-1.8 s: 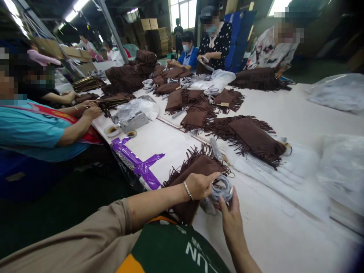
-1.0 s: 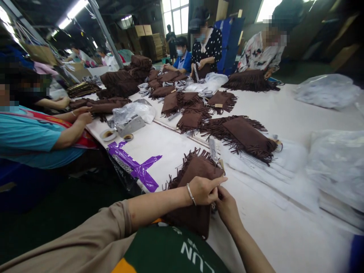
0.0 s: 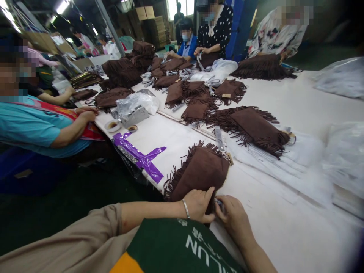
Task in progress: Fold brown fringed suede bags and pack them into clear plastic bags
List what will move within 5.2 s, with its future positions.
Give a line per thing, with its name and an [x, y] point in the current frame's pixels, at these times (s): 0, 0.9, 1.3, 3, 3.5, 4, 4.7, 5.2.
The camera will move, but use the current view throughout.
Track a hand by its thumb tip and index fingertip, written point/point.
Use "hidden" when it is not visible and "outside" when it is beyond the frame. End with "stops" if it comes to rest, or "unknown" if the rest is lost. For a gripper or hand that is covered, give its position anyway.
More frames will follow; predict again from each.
brown fringed suede bag: [199, 178] [202, 172] [223, 156] [291, 159] [248, 202] [252, 206] [257, 213] [259, 214]
left hand: [213, 218]/[213, 189] [211, 178]/[217, 160] [204, 135]/[206, 134] [222, 129]/[237, 125] [197, 188]/[207, 181] [184, 169]/[190, 165] [189, 208]/[181, 211] [219, 225]/[216, 233]
right hand: [216, 207]/[216, 203] [251, 167]/[245, 163] unknown

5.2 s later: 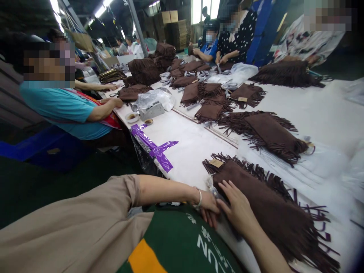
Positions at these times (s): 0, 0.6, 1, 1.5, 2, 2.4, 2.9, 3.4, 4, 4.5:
brown fringed suede bag: [264, 210] [257, 196] [250, 192] [250, 190] [255, 193] [259, 198] [255, 196] [247, 197] [263, 214] [264, 215]
left hand: [222, 215]/[219, 222] [215, 156]/[215, 156] [186, 157]/[185, 162] [181, 161]/[181, 165] [237, 196]/[233, 192] [214, 175]/[212, 178] [204, 168]/[207, 176] unknown
right hand: [220, 199]/[219, 185] [218, 207]/[218, 192] [219, 192]/[217, 182] [218, 173]/[211, 164] [262, 193]/[265, 186] [219, 207]/[224, 188] [240, 206]/[229, 185] [232, 218]/[222, 197] [231, 234]/[229, 216] outside/[293, 262]

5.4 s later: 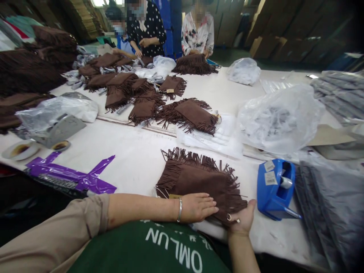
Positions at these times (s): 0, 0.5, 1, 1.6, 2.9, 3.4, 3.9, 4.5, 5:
brown fringed suede bag: [202, 188] [190, 180] [188, 183] [191, 176] [186, 177] [183, 174] stops
clear plastic bag: hidden hidden hidden hidden [218, 140] [211, 141] [210, 143] [212, 142] [208, 136]
left hand: [208, 218]/[216, 210] [185, 193]/[191, 190] [165, 154]/[168, 165] [188, 145]/[192, 160] [199, 146]/[199, 143] [196, 137]/[195, 138] [195, 136]/[196, 132] [197, 141]/[201, 140] [199, 121]/[201, 119]
right hand: [252, 198]/[228, 185] [197, 195]/[199, 179] unknown

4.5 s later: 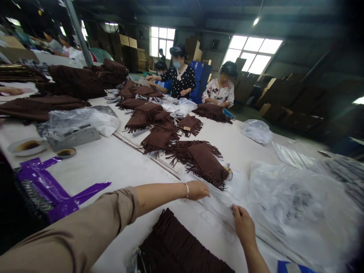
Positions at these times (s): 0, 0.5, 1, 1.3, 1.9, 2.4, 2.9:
clear plastic bag: [222, 205] [219, 196] [219, 203] [219, 201] [229, 206] [223, 195] [242, 211]
left hand: [205, 196]/[210, 197] [212, 175]/[215, 172] [212, 180]/[211, 175] [212, 185]/[211, 177] [229, 194]/[229, 192] [218, 170]/[217, 175] [219, 208]/[220, 209]
right hand: [234, 207]/[232, 211] [237, 210]/[235, 213] [235, 216]/[235, 213] [245, 207]/[239, 210] [240, 205]/[241, 200] [233, 223]/[235, 214] unknown

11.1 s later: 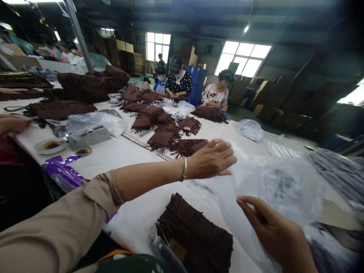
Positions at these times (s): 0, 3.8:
brown fringed suede bag: [195, 237] [189, 220]
clear plastic bag: [242, 190] [186, 212]
left hand: [230, 173]/[231, 162] [180, 267]/[187, 266]
right hand: [243, 210]/[243, 201] [211, 258]/[205, 252]

